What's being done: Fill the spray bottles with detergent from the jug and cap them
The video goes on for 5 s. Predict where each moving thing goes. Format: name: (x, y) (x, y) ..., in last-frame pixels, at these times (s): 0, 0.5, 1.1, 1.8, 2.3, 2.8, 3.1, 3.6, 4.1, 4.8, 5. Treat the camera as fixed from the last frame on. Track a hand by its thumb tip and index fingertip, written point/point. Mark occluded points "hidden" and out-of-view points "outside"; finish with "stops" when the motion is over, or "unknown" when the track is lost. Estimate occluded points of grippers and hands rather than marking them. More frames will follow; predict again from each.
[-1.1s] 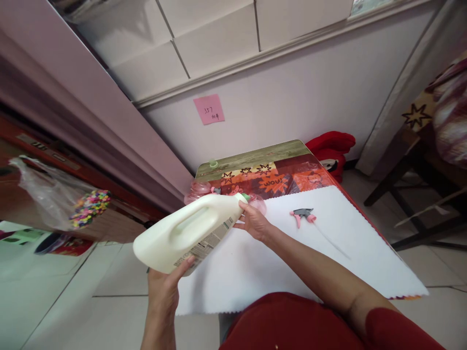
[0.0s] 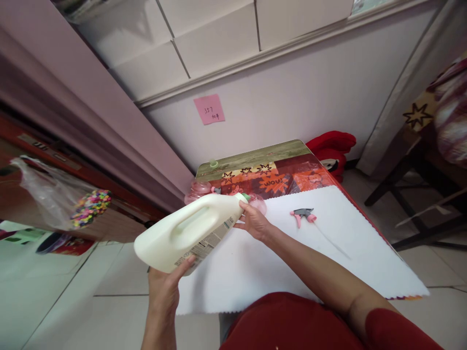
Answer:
white detergent jug with green spout: (190, 233) (191, 233) (191, 232) (191, 233) (191, 232) (190, 233) (191, 233) (191, 232) (192, 233) (179, 235) (171, 242)
left hand: (194, 253)/(175, 236) (193, 253)/(176, 236) (195, 252)/(176, 235) (194, 252)/(175, 234) (194, 252)/(174, 235) (194, 252)/(174, 235) (194, 252)/(174, 235) (194, 252)/(176, 235) (197, 254)/(182, 239) (203, 252)/(198, 256) (212, 254)/(208, 262)
right hand: (238, 201)/(235, 202) (239, 201)/(235, 202) (239, 201)/(236, 202) (239, 201)/(235, 202) (239, 201)/(235, 202) (239, 201)/(235, 203) (239, 201)/(235, 202) (239, 201)/(235, 203) (235, 201)/(234, 200) (168, 236)/(180, 212) (153, 242)/(166, 216)

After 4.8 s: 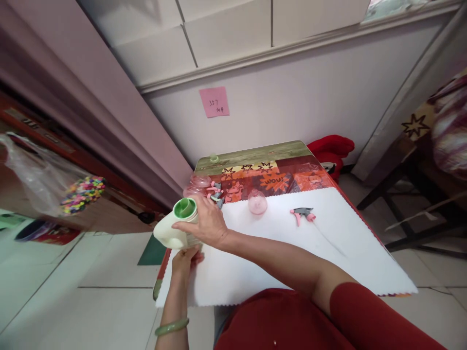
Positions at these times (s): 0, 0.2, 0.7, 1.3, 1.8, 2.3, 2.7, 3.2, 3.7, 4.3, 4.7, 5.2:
white detergent jug with green spout: (177, 227) (169, 234) (179, 227) stops
translucent pink spray bottle: (257, 202) (257, 202) (257, 202) (258, 202) (257, 217) (254, 217) (253, 218) (254, 219) (255, 221) (257, 224) (256, 223) (253, 222)
pink and grey trigger spray head with tube: (303, 213) (303, 213) (303, 213) (304, 213) (302, 212) (293, 187) (280, 148) (268, 165) (252, 193) (263, 192) (264, 192) (268, 191)
left hand: (202, 245)/(197, 249) (212, 247)/(207, 256) (228, 244)/(226, 246) (269, 210)/(251, 198) (263, 226)/(250, 214) (246, 223)/(250, 216) (237, 220)/(250, 214) (237, 220)/(251, 214) (238, 220)/(252, 215) (238, 225)/(260, 220) (237, 230)/(258, 219) (243, 240)/(248, 214)
right hand: (171, 226)/(183, 202) (154, 232)/(168, 207) (246, 214)/(247, 202) (305, 217)/(312, 217) (308, 220)/(311, 216) unknown

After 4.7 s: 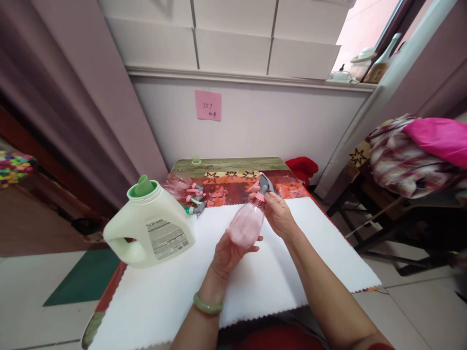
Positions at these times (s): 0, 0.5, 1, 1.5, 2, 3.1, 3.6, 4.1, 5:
pink and grey trigger spray head with tube: (263, 186) (265, 188) (264, 189) (263, 190) (270, 191) stops
left hand: (230, 228)/(250, 219) (239, 237)/(240, 213) (229, 225)/(242, 219) (222, 224)/(243, 226) (252, 240)/(236, 212) (247, 232)/(237, 218) (252, 240)/(233, 219) (240, 231)/(251, 226) (235, 228)/(246, 223)
right hand: (264, 193)/(256, 191) (262, 195)/(256, 192) (263, 198)/(255, 195) (260, 200)/(252, 198) (261, 196)/(260, 197) (261, 198)/(263, 200) (259, 200)/(259, 203) stops

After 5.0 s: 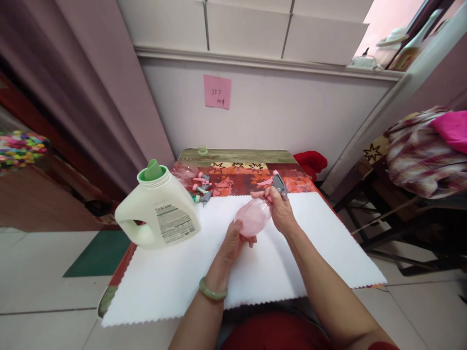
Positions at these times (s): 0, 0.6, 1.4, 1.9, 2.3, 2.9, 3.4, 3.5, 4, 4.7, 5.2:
translucent pink spray bottle: (252, 217) (249, 214) (257, 218) (267, 216) (270, 209) (268, 210) (269, 214) (269, 213) (269, 214) (270, 220) (271, 210)
pink and grey trigger spray head with tube: (277, 185) (281, 187) (275, 184) (280, 179) (284, 177) (285, 179) (285, 180) (286, 180) (288, 182) (295, 184) (293, 182)
left hand: (241, 217)/(252, 214) (256, 229)/(234, 204) (245, 208)/(258, 215) (255, 210)/(276, 221) (265, 204)/(262, 206) (275, 215)/(252, 203) (268, 209)/(264, 210) (275, 212)/(262, 211) (280, 222)/(255, 207) (254, 212)/(280, 230) (279, 218)/(260, 205)
right hand: (269, 187)/(267, 197) (275, 188)/(266, 197) (277, 185)/(268, 195) (281, 181)/(276, 192) (286, 178)/(278, 188) (286, 181)/(279, 191) (287, 183)/(279, 193) (287, 182)/(279, 192) (287, 183)/(277, 193) (298, 189)/(284, 198) (291, 182)/(282, 194)

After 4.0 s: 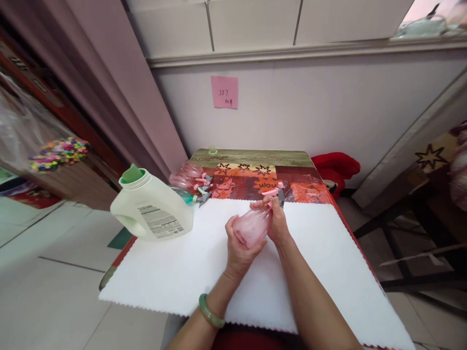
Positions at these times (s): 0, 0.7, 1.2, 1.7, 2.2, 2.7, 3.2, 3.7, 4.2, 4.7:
translucent pink spray bottle: (252, 227) (257, 233) (255, 224) (253, 225) (251, 231) (249, 234) (252, 254) (220, 261) (215, 263) (226, 230)
pink and grey trigger spray head with tube: (279, 193) (284, 199) (285, 195) (281, 196) (277, 204) (280, 207) (282, 217) (265, 220) (247, 224) (257, 198)
left hand: (263, 239)/(238, 218) (241, 222)/(265, 247) (260, 235)/(246, 215) (237, 214)/(255, 219) (240, 219)/(252, 223) (247, 233)/(241, 225) (235, 235)/(268, 255) (195, 270)/(227, 242) (189, 247)/(230, 262) (209, 214)/(237, 229)
right hand: (275, 196)/(266, 204) (283, 205)/(270, 212) (280, 195)/(272, 206) (282, 199)/(268, 206) (262, 208)/(259, 211) (264, 198)/(261, 209) (262, 219)/(243, 219) (231, 208)/(224, 216) (216, 218)/(208, 220) (221, 191)/(217, 197)

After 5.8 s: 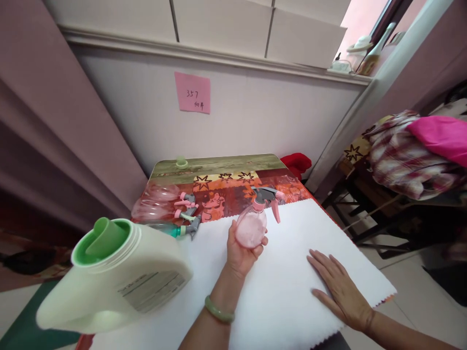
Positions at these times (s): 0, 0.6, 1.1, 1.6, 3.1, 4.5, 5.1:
translucent pink spray bottle: (251, 227) (244, 226) (241, 227) (243, 227) (250, 219) (254, 223) (256, 218)
pink and grey trigger spray head with tube: (266, 197) (256, 194) (254, 201) (259, 206) (258, 185) (267, 188) (270, 182)
left hand: (237, 218)/(258, 220) (231, 219)/(251, 219) (229, 220)/(246, 222) (230, 220)/(249, 222) (235, 212)/(261, 217) (237, 214)/(261, 217) (236, 214)/(258, 213)
right hand: (314, 288)/(309, 259) (315, 289)/(309, 260) (314, 299)/(307, 262) (313, 294)/(306, 263) (283, 208)/(277, 195) (261, 191)/(257, 193) (264, 185)/(260, 188)

